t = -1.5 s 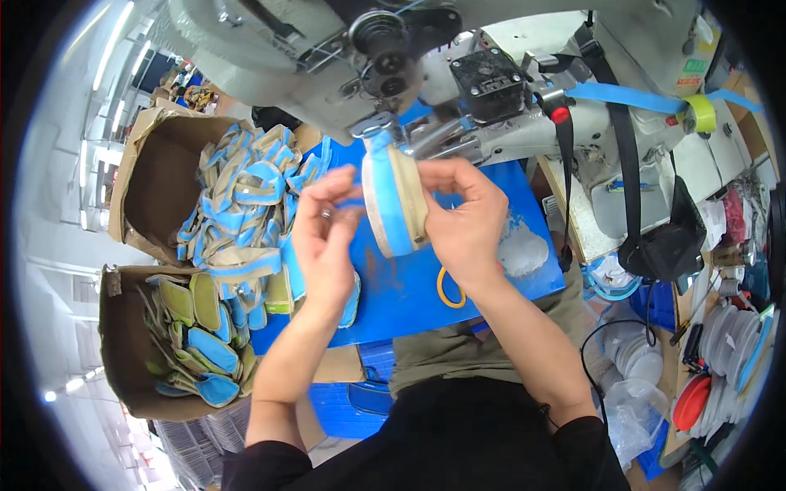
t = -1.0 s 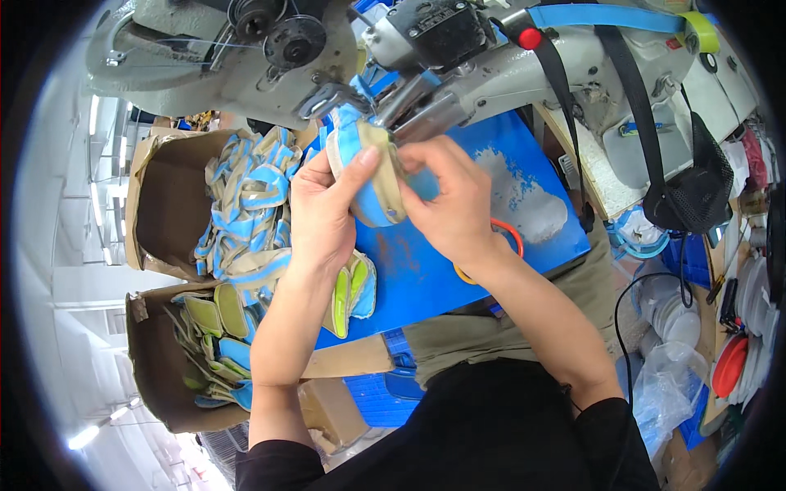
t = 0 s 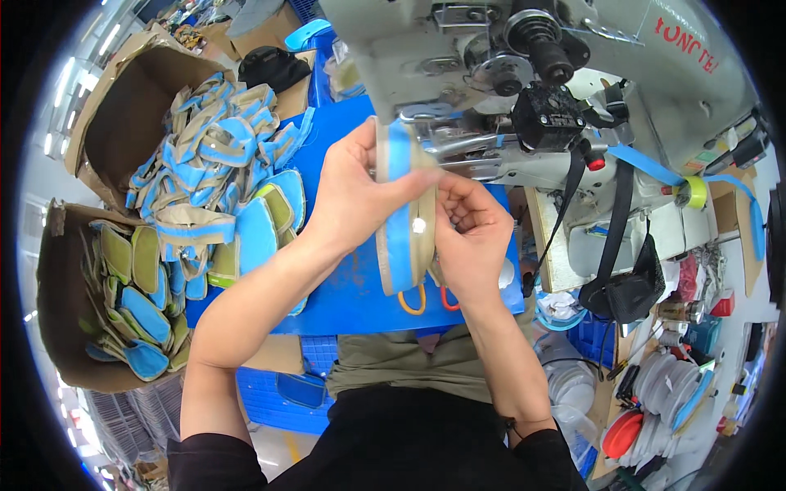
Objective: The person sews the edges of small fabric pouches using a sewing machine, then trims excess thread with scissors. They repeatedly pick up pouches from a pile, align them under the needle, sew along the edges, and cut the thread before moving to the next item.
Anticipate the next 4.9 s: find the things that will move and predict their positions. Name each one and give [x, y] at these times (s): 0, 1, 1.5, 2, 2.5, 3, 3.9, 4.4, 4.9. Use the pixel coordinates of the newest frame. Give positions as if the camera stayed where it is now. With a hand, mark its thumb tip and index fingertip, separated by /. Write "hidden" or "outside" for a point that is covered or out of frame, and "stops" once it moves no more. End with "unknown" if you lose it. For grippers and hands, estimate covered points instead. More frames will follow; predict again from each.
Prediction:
blue and beige fabric pouch with green lining: [405, 209] [391, 214] [389, 224] [400, 228] [406, 248] [419, 240] [408, 227] [397, 224] [407, 222]
left hand: [433, 177]/[419, 143] [379, 207]/[395, 186] [377, 203]/[392, 183] [417, 231]/[421, 221] [419, 220]/[414, 203] [427, 301]/[436, 252] [415, 298]/[418, 253] [389, 186]/[412, 188] [433, 211]/[430, 206]
right hand: [425, 204]/[430, 178] [427, 265]/[435, 226] [433, 270]/[430, 224] [430, 276]/[429, 252] [445, 276]/[435, 256] [467, 268]/[451, 251] [444, 273]/[433, 257] [421, 248]/[419, 221] [435, 255]/[427, 223]

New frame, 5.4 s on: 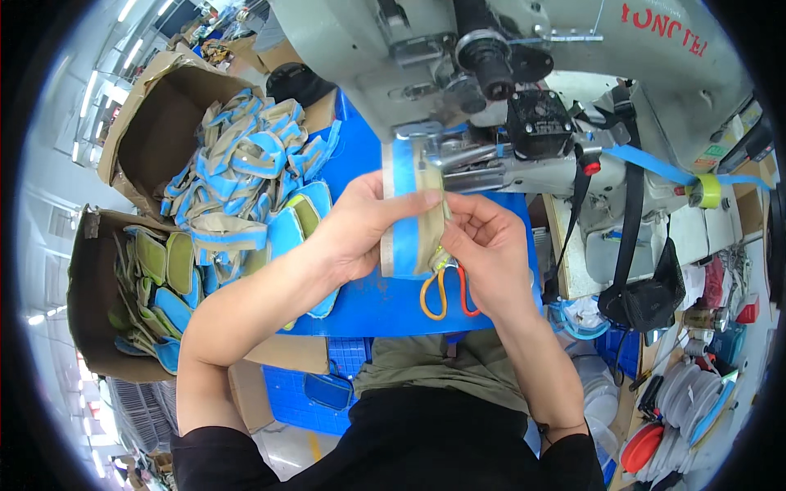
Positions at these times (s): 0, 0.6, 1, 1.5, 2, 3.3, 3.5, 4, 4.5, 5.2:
blue and beige fabric pouch with green lining: [411, 209] [411, 202] [409, 190] [405, 193] [408, 196] [409, 180] [410, 182] [405, 191] [406, 189] [415, 200]
left hand: [434, 194]/[434, 188] [439, 200]/[437, 193] [423, 192]/[428, 185] [416, 190]/[420, 176] [430, 202]/[433, 189] [426, 191]/[426, 167] [429, 194]/[428, 171] [423, 184]/[420, 160] [425, 182]/[421, 162] [435, 196]/[429, 177]
right hand: [437, 226]/[432, 199] [437, 233]/[436, 206] [434, 220]/[440, 194] [431, 219]/[438, 197] [437, 220]/[440, 197] [424, 209]/[434, 195] [427, 210]/[438, 196] [430, 211]/[434, 190] [427, 213]/[430, 190] [438, 210]/[438, 185]

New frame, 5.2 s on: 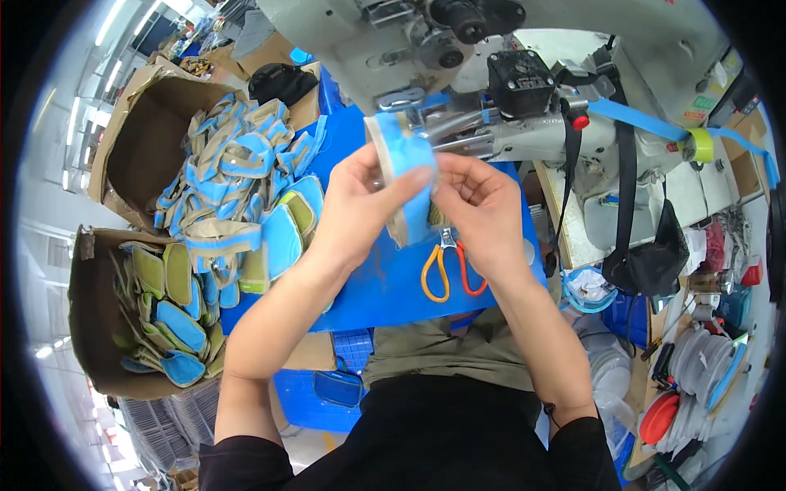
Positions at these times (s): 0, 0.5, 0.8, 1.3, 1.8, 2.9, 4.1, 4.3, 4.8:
blue and beige fabric pouch with green lining: [405, 178] [393, 187] [399, 182] [408, 183] [397, 170] [396, 170] [386, 174] [392, 171] [402, 165]
left hand: [425, 171]/[418, 153] [379, 159]/[399, 158] [412, 163]/[414, 161] [431, 167]/[424, 161] [397, 158]/[407, 156] [411, 168]/[411, 152] [399, 154]/[398, 144] [401, 159]/[397, 143] [421, 167]/[410, 139]
right hand: [430, 186]/[427, 161] [421, 200]/[416, 178] [429, 211]/[422, 187] [434, 215]/[431, 191] [426, 196]/[427, 170] [428, 183]/[431, 163] [408, 186]/[415, 171] [413, 188]/[418, 173] [412, 194]/[424, 177]

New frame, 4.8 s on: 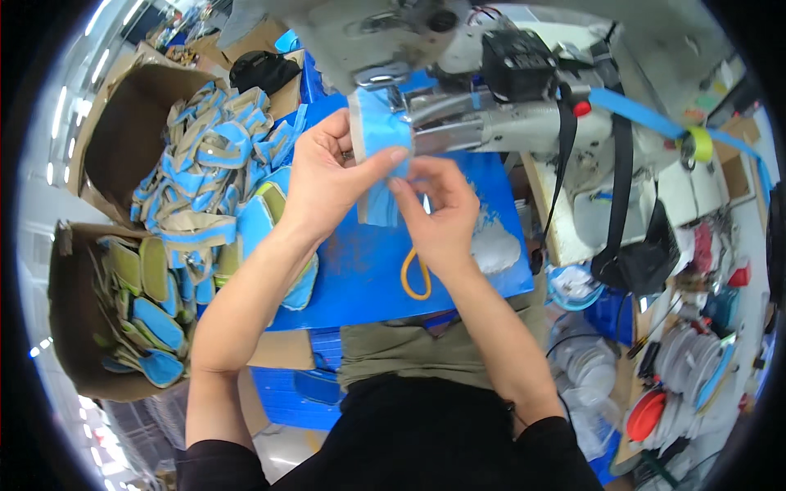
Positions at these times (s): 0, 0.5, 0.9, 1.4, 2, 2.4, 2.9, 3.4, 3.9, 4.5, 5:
blue and beige fabric pouch with green lining: [382, 153] [396, 190] [370, 187] [382, 187] [392, 197] [386, 192] [393, 190] [395, 196] [395, 189] [394, 156] [389, 128]
left hand: [403, 156]/[392, 126] [408, 136]/[397, 109] [374, 127]/[374, 110] [378, 137]/[376, 111] [376, 126]/[376, 102] [388, 141]/[374, 106] [391, 139]/[380, 106] [409, 151]/[386, 103] [417, 145]/[389, 105] [415, 142]/[389, 100] [389, 133]/[388, 115]
right hand: [392, 186]/[406, 168] [408, 184]/[414, 163] [386, 190]/[396, 161] [393, 191]/[396, 163] [406, 175]/[401, 152] [544, 125]/[524, 125] [407, 172]/[412, 156] [405, 178]/[399, 155] [419, 174]/[407, 159] [420, 164]/[409, 150] [746, 123]/[745, 110]

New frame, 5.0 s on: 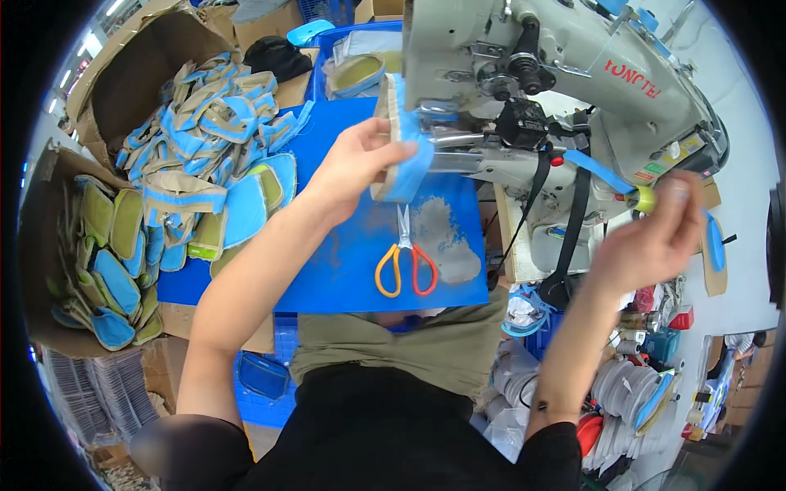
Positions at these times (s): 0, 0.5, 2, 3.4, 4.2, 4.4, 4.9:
blue and beige fabric pouch with green lining: [402, 142] [405, 143] [332, 210] [362, 275] [362, 275] [362, 275] [362, 291]
scissors with yellow and red handles: [405, 252] [405, 252] [428, 268] [438, 238] stops
left hand: [414, 147]/[408, 132] [409, 117]/[418, 129] [321, 200]/[334, 206] [297, 293]/[294, 298] [292, 277]/[290, 281] [305, 241]/[303, 234] [384, 242]/[398, 232]
right hand: [679, 183]/[683, 174] [729, 140]/[715, 133] [430, 296]/[445, 251] [437, 265]/[442, 240] [421, 275]/[421, 263] [427, 260]/[428, 246] [397, 291]/[413, 262]

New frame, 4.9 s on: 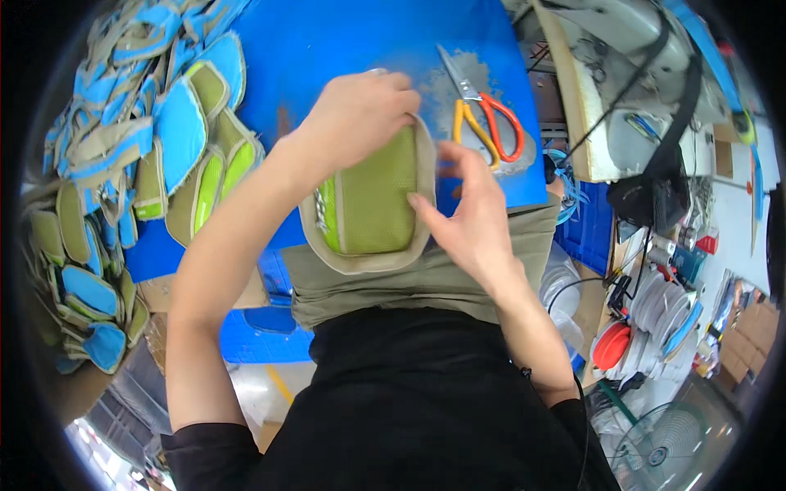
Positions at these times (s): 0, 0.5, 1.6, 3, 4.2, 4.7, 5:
blue and beige fabric pouch with green lining: [368, 196] [401, 205] [426, 279] [431, 249] [451, 262] [440, 196] [383, 187]
left hand: [392, 121]/[412, 104] [347, 185]/[358, 143] [392, 282]/[415, 266] [419, 260]/[417, 233] [423, 293]/[426, 280] [366, 185]/[382, 167] [341, 119]/[336, 115]
right hand: [424, 195]/[445, 149] [467, 231]/[473, 212] [454, 220]/[489, 243] [455, 221]/[475, 251] [493, 197]/[500, 228] [497, 169]/[513, 171] [454, 188]/[469, 194]

